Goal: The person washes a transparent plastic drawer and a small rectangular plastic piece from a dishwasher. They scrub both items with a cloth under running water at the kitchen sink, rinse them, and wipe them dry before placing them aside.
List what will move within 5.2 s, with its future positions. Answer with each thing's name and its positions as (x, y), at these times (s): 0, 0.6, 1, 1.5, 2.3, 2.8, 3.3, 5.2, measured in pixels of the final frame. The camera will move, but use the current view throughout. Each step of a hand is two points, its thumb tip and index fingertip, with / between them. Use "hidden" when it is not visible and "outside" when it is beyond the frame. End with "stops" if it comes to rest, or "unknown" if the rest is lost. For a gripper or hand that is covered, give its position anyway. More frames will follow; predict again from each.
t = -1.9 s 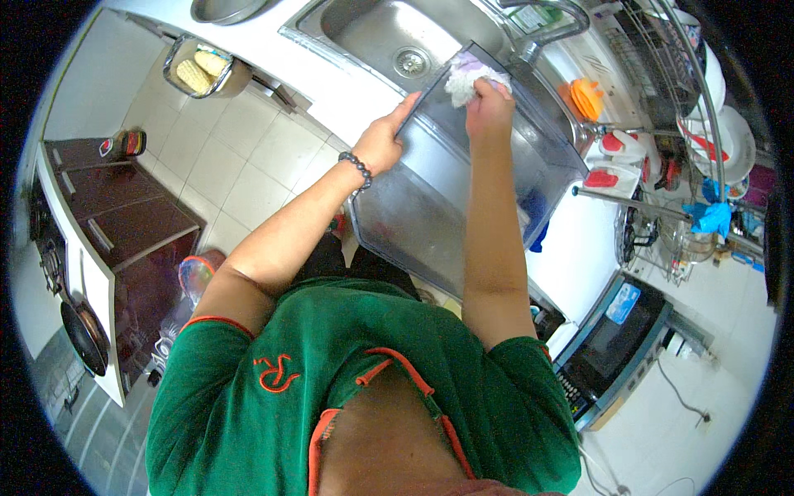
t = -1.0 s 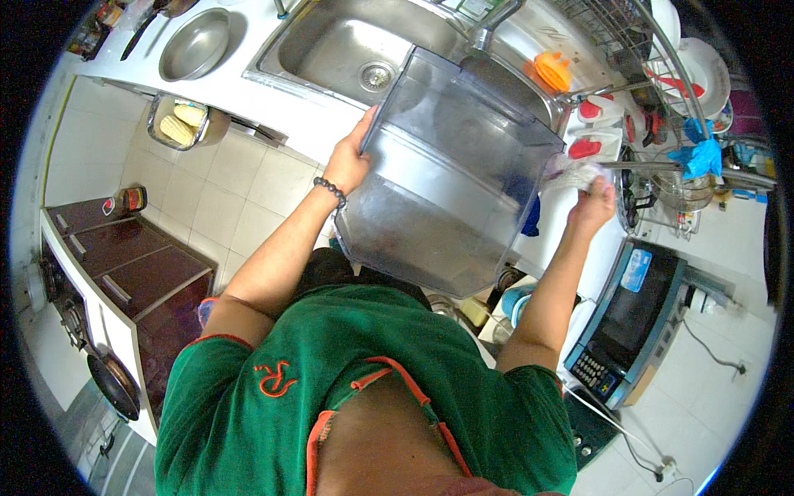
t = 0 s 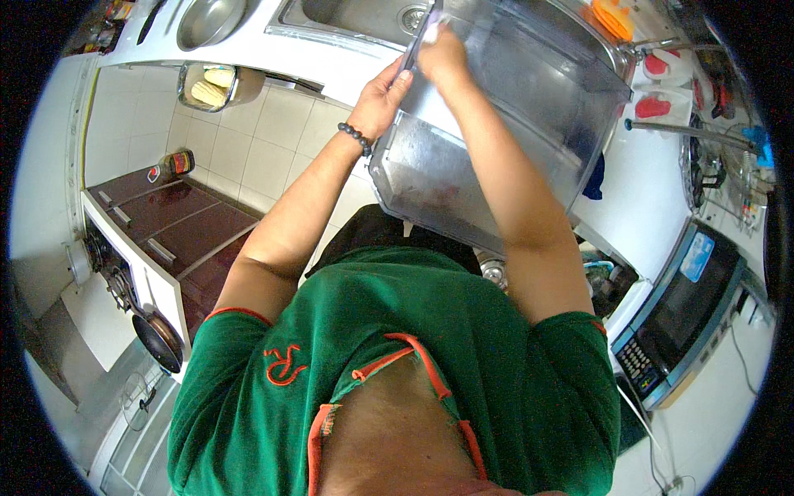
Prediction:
transparent plastic drawer: (496, 122) (497, 118) (499, 121) (498, 121) (502, 117) (496, 132) (530, 143) (601, 142)
white and purple cloth: (433, 30) (415, 61) (433, 47) (469, 203) (582, 237) (495, 204) (469, 165) (642, 84)
left hand: (411, 76)/(410, 60) (402, 72)/(401, 58) (403, 72)/(404, 65) (412, 83)/(407, 59) (409, 90)/(415, 67) (402, 104)/(405, 70) (401, 123)/(406, 77) (481, 174)/(460, 98)
right hand: (422, 41)/(431, 33) (407, 77)/(411, 68) (430, 57)/(429, 39) (494, 217)/(483, 212) (598, 249)/(599, 225) (530, 219)/(513, 196) (531, 199)/(505, 161) (641, 85)/(649, 75)

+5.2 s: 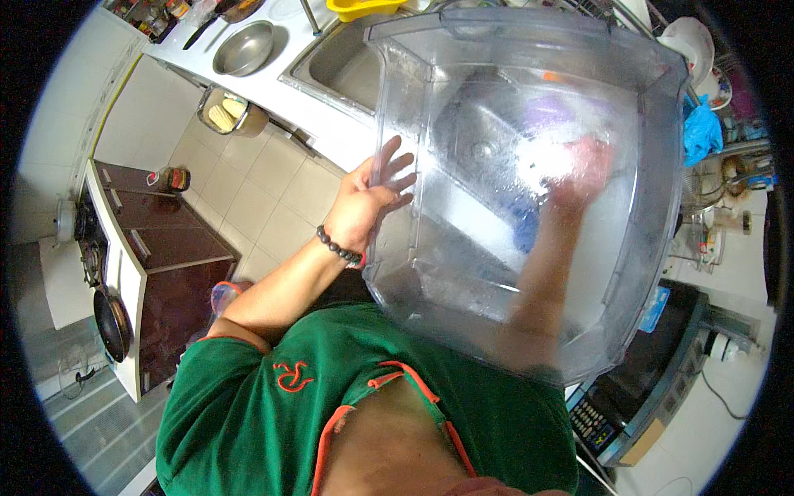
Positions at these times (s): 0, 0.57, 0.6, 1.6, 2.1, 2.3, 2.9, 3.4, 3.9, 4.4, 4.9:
transparent plastic drawer: (521, 186) (492, 168) (487, 165) (445, 174) (463, 184) (454, 186) (464, 185) (482, 186) (467, 180) stops
white and purple cloth: (555, 128) (562, 113) (558, 113) (513, 254) (539, 240) (548, 235) (569, 223) (586, 271) (533, 226) (436, 152) (476, 193)
left hand: (398, 194)/(395, 141) (378, 178)/(375, 132) (373, 176)/(369, 130) (365, 212)/(349, 179) (407, 239)/(403, 226) (399, 232)/(403, 237) (416, 240)/(418, 243) (410, 207)/(415, 200) (388, 156)/(383, 143) (392, 149)/(390, 139) (394, 150)/(388, 140)
right hand: (550, 126)/(564, 121) (596, 153)/(586, 134) (593, 161)/(581, 138) (515, 259)/(530, 242) (550, 230)/(553, 225) (545, 215)/(553, 215) (556, 235)/(557, 231) (607, 276)/(608, 265) (548, 214)/(542, 207) (431, 147)/(432, 138) (473, 186)/(472, 177)

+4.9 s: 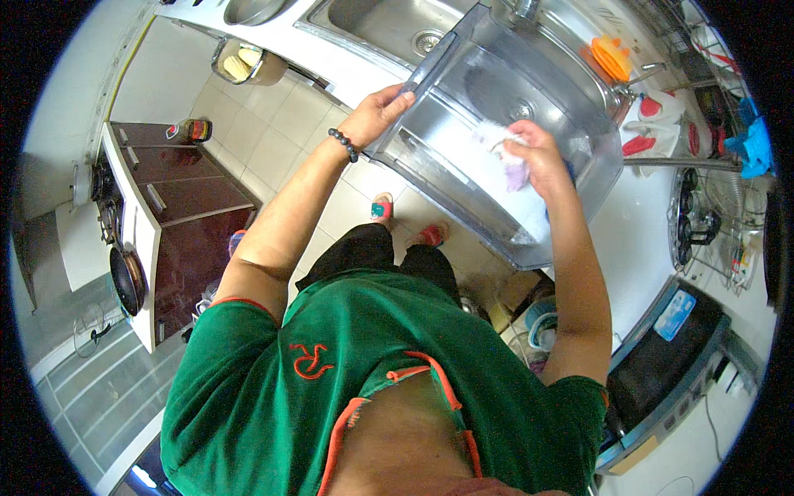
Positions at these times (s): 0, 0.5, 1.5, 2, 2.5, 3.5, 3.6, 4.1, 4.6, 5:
white and purple cloth: (506, 154) (400, 65) (447, 17) (443, 21) (448, 3) outside outside (451, 23) outside (447, 1)
chrome faucet lever handle: hidden outside (519, 13) (513, 3) (521, 8) stops
left hand: (413, 99)/(409, 89) (393, 20)/(414, 25) (448, 11)/(454, 5) (483, 4)/(471, 8) outside outside outside (456, 10)/(456, 17) (450, 1)/(450, 7) (437, 18)/outside
right hand: (503, 146)/(503, 136) (420, 34)/(420, 15) (501, 16)/(503, 14) outside/(507, 0) outside/(463, 2) (455, 11)/(461, 15) outside outside/(459, 7) outside outside

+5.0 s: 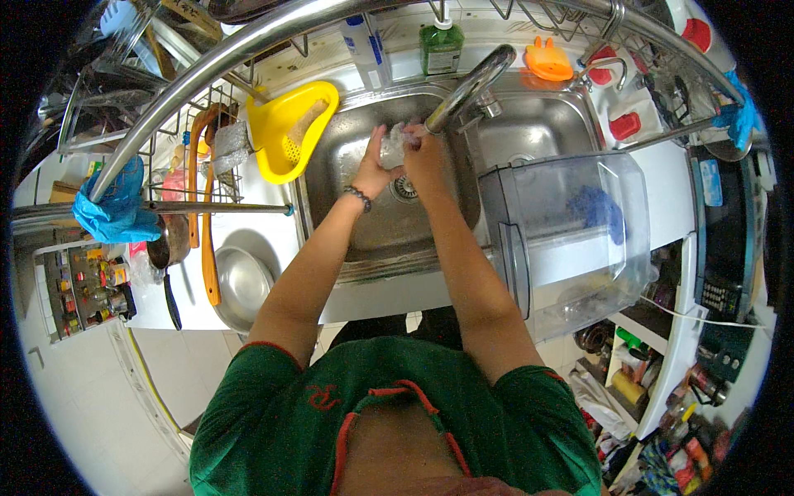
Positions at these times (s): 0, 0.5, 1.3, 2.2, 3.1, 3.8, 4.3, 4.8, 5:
white and purple cloth: (397, 144) (424, 138) (391, 154) (388, 198) (374, 194) (389, 227) (469, 214) (560, 201) (529, 182)
chrome faucet lever handle: (486, 108) (473, 114) (465, 93) (478, 104) stops
left hand: (404, 167)/(386, 131) (425, 149)/(421, 127) (395, 161)/(391, 136) (390, 174)/(402, 172) (359, 171)/(367, 171) (384, 229)/(393, 200) (402, 235)/(403, 207) (436, 226)/(414, 185) (525, 239)/(488, 196)
right hand: (404, 140)/(407, 132) (474, 128)/(464, 116) (450, 106)/(458, 100) (390, 181)/(378, 183) (365, 187)/(378, 206) (388, 232)/(388, 222) (396, 224)/(397, 214) (551, 213)/(561, 198) (533, 198)/(533, 182)

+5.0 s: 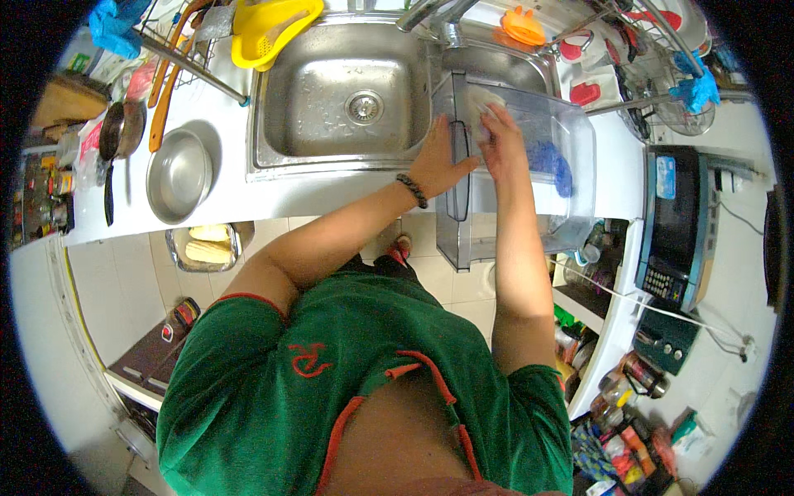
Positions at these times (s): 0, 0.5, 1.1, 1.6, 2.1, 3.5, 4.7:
white and purple cloth: (484, 105) (466, 102) (466, 121) (425, 156) (459, 124) (453, 132) (449, 189)
left hand: (472, 157)/(442, 112) (468, 156)/(440, 119) (464, 151)/(433, 117) (414, 144)/(426, 136) (460, 134)/(458, 109) (461, 164)/(466, 147) (457, 165)/(470, 184)
right hand: (486, 119)/(488, 107) (474, 94)/(457, 94) (478, 109)/(469, 106) (466, 161)/(486, 133) (467, 174)/(479, 142) (489, 135)/(480, 120) (481, 142)/(469, 126)

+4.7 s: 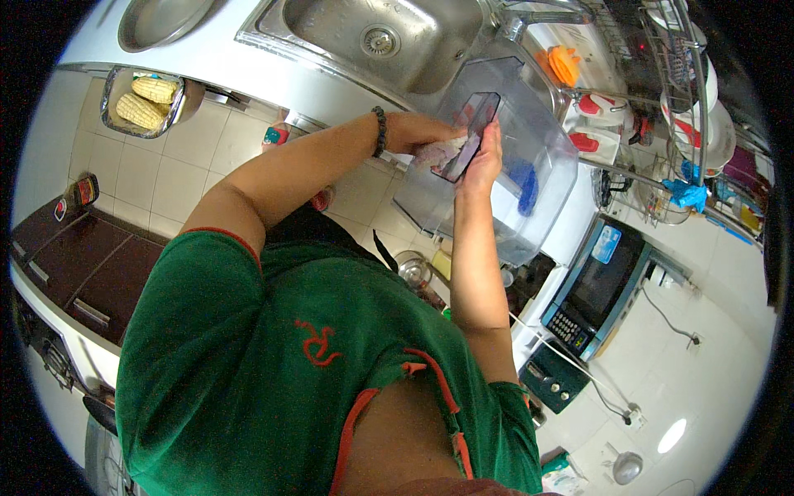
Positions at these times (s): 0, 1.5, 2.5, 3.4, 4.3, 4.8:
transparent plastic drawer: (491, 164) (483, 166) (485, 167) (494, 170) (506, 186) (507, 193)
white and purple cloth: (442, 151) (464, 113) (416, 174) (441, 214) (448, 222) (477, 243)
left hand: (465, 133)/(464, 157) (445, 159)/(453, 133) (416, 174)/(422, 154) (483, 154)/(502, 119) (469, 148)/(494, 119) (468, 150)/(494, 120)
right hand: (497, 126)/(488, 108) (496, 125)/(484, 118) (502, 130)/(490, 117) (453, 208)/(455, 192) (457, 233)/(449, 223) (486, 253)/(487, 244)

